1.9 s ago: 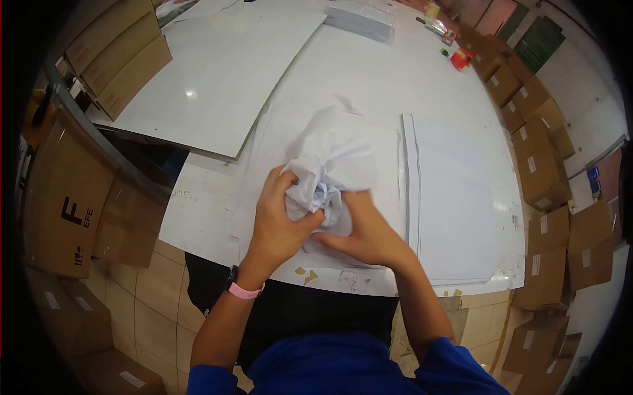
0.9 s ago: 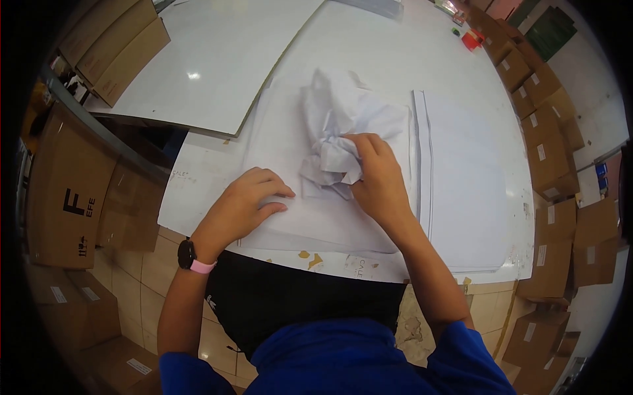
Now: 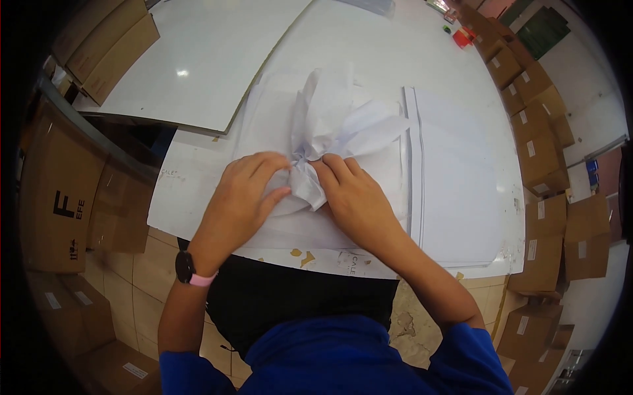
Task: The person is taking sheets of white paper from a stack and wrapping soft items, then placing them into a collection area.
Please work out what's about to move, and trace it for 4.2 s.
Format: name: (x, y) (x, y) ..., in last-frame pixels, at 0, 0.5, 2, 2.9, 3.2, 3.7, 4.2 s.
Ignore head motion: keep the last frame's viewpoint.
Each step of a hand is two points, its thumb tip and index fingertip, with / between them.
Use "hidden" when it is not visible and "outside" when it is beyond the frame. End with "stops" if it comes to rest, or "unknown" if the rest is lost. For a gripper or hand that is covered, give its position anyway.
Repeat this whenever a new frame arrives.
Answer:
crumpled white paper: (324, 146) (332, 151) (328, 129) hidden hidden hidden hidden
white tissue wrapping sheet: (297, 202) (325, 193) (333, 162) (334, 136) (331, 136) (332, 122) (323, 96)
left hand: (286, 198)/(290, 175) (306, 203)/(318, 179) (314, 161)/(317, 141) (315, 141)/(321, 125) (313, 141)/(320, 124) (321, 112)/(320, 109) (315, 107)/(313, 98)
right hand: (325, 194)/(322, 162) (331, 195)/(334, 173) (328, 153)/(332, 151) (330, 117)/(334, 108) (325, 134)/(326, 127) (327, 107)/(329, 101) (323, 116)/(333, 95)

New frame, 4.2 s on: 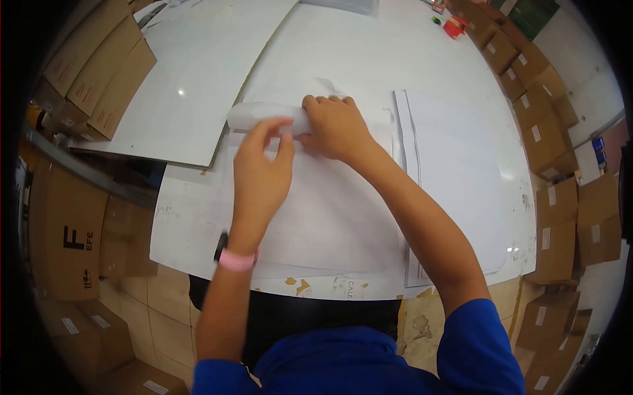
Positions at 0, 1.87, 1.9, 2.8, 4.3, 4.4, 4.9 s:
white tissue wrapping sheet: (299, 118) (259, 243) (264, 242) (301, 295) (281, 299) (283, 298) (295, 299)
left hand: (290, 133)/(288, 122) (284, 295)/(288, 238) (284, 295)/(287, 237) (277, 302)/(305, 244) (283, 323)/(269, 269) (283, 311)/(272, 266) (308, 322)/(275, 261)
right hand: (306, 136)/(314, 112) (281, 273)/(297, 183) (286, 277)/(302, 186) (294, 321)/(274, 258) (291, 317)/(280, 265) (290, 312)/(281, 265) (298, 296)/(289, 262)

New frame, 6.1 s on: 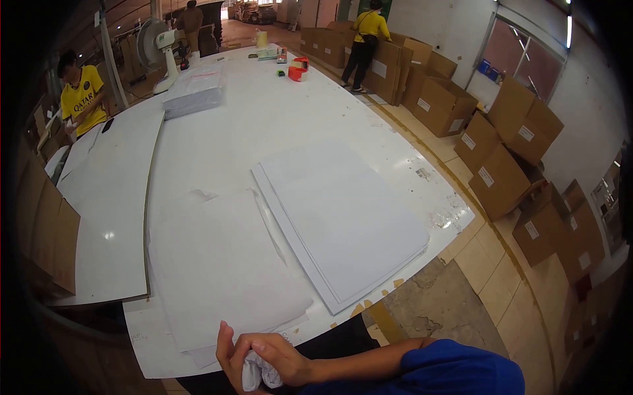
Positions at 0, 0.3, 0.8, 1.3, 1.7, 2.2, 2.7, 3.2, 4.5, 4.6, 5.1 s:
white tissue wrapping sheet: (257, 371) (254, 366) (234, 366) (236, 367) (233, 363) (233, 364) (234, 363) (233, 361) stops
left hand: outside/(245, 339) (275, 366)/(239, 338) (223, 364)/(216, 338) (252, 392)/(214, 339) (265, 379)/(212, 334) (261, 374)/(216, 341) stops
right hand: (252, 344)/(244, 361) (249, 337)/(242, 343) (229, 374)/(219, 358) (249, 385)/(222, 360) (245, 380)/(218, 350) (245, 379)/(220, 352) (246, 376)/(222, 350) (244, 381)/(223, 351) (246, 379)/(224, 347) stops

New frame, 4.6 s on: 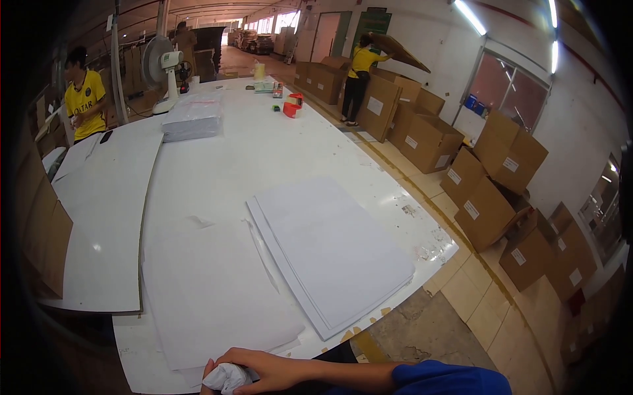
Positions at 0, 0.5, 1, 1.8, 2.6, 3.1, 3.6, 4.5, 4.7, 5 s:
white tissue wrapping sheet: (228, 378) (228, 378) (226, 378) (224, 380) (228, 379) (366, 70) hidden hidden hidden hidden
left hand: (251, 394)/(211, 363) (251, 393)/(212, 364) (249, 391)/(211, 364) (248, 393)/(208, 364) (239, 385)/(207, 361) outside outside outside outside outside
right hand: outside/(217, 367) outside/(219, 367) outside/(218, 366) outside/(216, 369) (239, 393)/(208, 371) (394, 112)/(380, 78) (197, 80)/(275, 18) (259, 288)/(243, 276) (317, 273)/(315, 246) (324, 271)/(321, 253)

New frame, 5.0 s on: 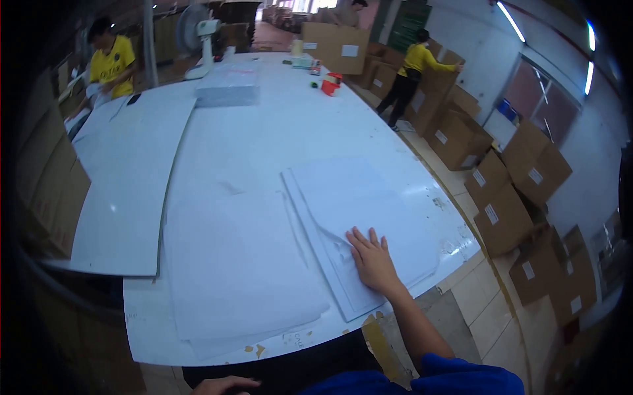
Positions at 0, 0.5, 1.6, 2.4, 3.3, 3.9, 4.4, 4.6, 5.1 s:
crumpled white paper: (366, 222) (290, 267) (261, 270) (263, 282) (260, 270) (248, 273) (252, 274) stops
left hand: (246, 388)/(242, 372) (232, 307)/(240, 298) (203, 326)/(207, 304) (228, 319)/(217, 306) (221, 326)/(214, 310) (234, 321)/(218, 302) stops
right hand: (351, 251)/(350, 233) (273, 340)/(252, 314) (260, 324)/(247, 310) (352, 263)/(353, 241) (255, 331)/(248, 323) (251, 340)/(241, 331) (255, 337)/(247, 328) stops

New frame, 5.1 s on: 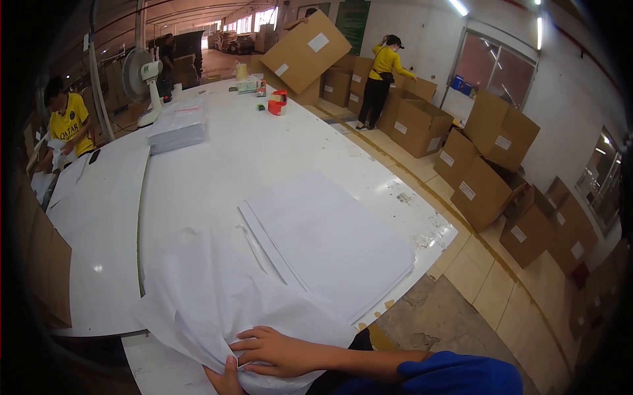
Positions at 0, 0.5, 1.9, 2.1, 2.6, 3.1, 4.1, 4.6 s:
crumpled white paper: (232, 311) (228, 316) (172, 344) (172, 335) (186, 326) (185, 317) (188, 314) (236, 262)
left hand: (231, 357)/(214, 343) (230, 357)/(211, 344) (197, 383)/(206, 356) (179, 365)/(183, 350) (197, 352)/(212, 339) (221, 357)/(210, 344) (226, 352)/(209, 338) (215, 350)/(187, 317)
right hand: (249, 370)/(240, 363) (245, 368)/(236, 362) (225, 373)/(213, 353) (233, 394)/(206, 366) (243, 374)/(217, 344) (240, 366)/(223, 345) (238, 366)/(213, 343) (261, 311)/(252, 288)

